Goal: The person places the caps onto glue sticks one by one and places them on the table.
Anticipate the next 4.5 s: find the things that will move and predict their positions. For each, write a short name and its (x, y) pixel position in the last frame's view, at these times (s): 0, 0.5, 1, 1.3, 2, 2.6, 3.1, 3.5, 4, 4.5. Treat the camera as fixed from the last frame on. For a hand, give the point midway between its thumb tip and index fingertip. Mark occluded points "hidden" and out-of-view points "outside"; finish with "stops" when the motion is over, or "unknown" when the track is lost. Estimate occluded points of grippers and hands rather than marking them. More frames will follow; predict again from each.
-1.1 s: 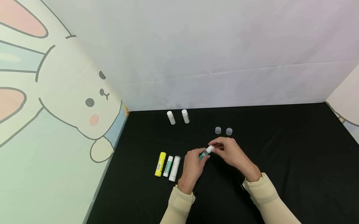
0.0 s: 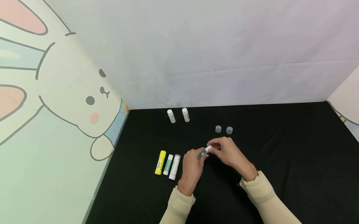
green and white glue stick: (203, 154) (202, 156) (202, 157) (201, 157) (198, 158) (191, 162) (188, 166) (186, 168) stops
white cap: (209, 148) (207, 151) (206, 152) (206, 153) (203, 153) (194, 156) (189, 159) (186, 160) stops
left hand: (209, 155) (208, 158) (207, 161) (207, 161) (204, 159) (193, 165) (188, 171) (186, 170) (185, 169) (184, 166)
right hand: (209, 149) (207, 152) (206, 154) (205, 155) (203, 155) (193, 157) (187, 162) (185, 162) stops

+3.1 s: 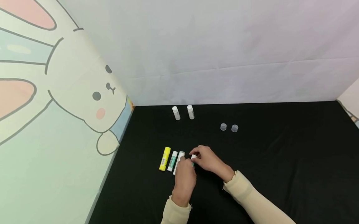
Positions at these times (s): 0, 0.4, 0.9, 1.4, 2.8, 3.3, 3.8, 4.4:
left hand: (193, 168) (191, 168) (189, 166) (188, 163) (194, 129) (186, 122) (179, 117) (176, 114)
right hand: (191, 159) (190, 159) (189, 160) (189, 160) (213, 142) (220, 137) (224, 132) (226, 128)

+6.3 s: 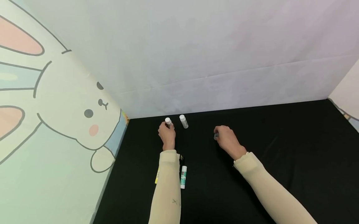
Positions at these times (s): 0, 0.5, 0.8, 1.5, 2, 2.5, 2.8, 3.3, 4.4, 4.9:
white glue stick: (169, 123) (170, 126) (170, 127) (174, 132) (184, 139) (192, 146) (195, 149) (198, 153) (201, 159) (203, 159)
clear plastic cap: (216, 136) (217, 137) (219, 138) (218, 140) (218, 142) (218, 144) (218, 144) (217, 146) (213, 148) (211, 150)
left hand: (170, 123) (170, 125) (170, 126) (175, 133) (187, 139) (194, 146) (197, 149) (201, 153) (204, 160) (206, 160)
right hand: (216, 135) (218, 136) (219, 136) (219, 139) (220, 141) (221, 143) (221, 143) (220, 145) (216, 147) (213, 150)

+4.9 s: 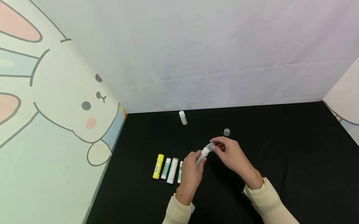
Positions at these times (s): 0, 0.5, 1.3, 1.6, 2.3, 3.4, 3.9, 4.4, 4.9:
white glue stick: (203, 156) (202, 156) (203, 157) (204, 157) (204, 159) (202, 163) (196, 158) (188, 149) (181, 146)
clear plastic cap: (210, 147) (209, 148) (209, 151) (210, 151) (209, 153) (205, 157) (199, 152) (191, 142) (185, 139)
left hand: (205, 156) (205, 157) (207, 159) (208, 160) (208, 162) (205, 166) (200, 161) (190, 151) (181, 148)
right hand: (213, 146) (211, 148) (209, 151) (210, 152) (208, 154) (205, 157) (200, 152) (191, 143) (184, 138)

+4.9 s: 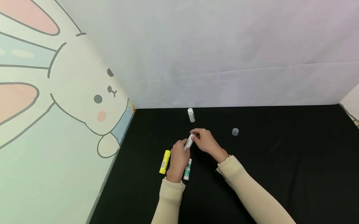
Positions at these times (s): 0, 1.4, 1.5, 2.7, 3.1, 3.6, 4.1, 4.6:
left hand: (189, 145) (188, 145) (189, 142) (197, 121) (195, 116) stops
right hand: (191, 135) (206, 136) (214, 133) (234, 127) (233, 128) (232, 130) (233, 134) (233, 135)

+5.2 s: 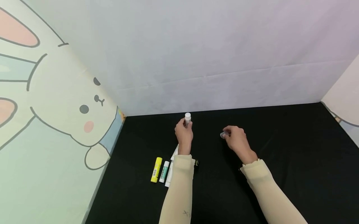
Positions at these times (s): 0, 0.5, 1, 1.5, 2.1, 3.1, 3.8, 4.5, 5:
white glue stick: (188, 119) (190, 124) (191, 132) (193, 137) (194, 142) (193, 150) (194, 154) (197, 159) (197, 160)
clear plastic cap: (223, 134) (224, 135) (224, 136) (223, 138) (223, 141) (220, 144) (216, 146) (211, 150) (207, 152)
left hand: (189, 120) (191, 125) (193, 133) (196, 139) (195, 144) (195, 152) (196, 156) (199, 163) (200, 164)
right hand: (225, 133) (225, 133) (225, 134) (224, 136) (225, 140) (222, 143) (218, 146) (212, 150) (208, 153)

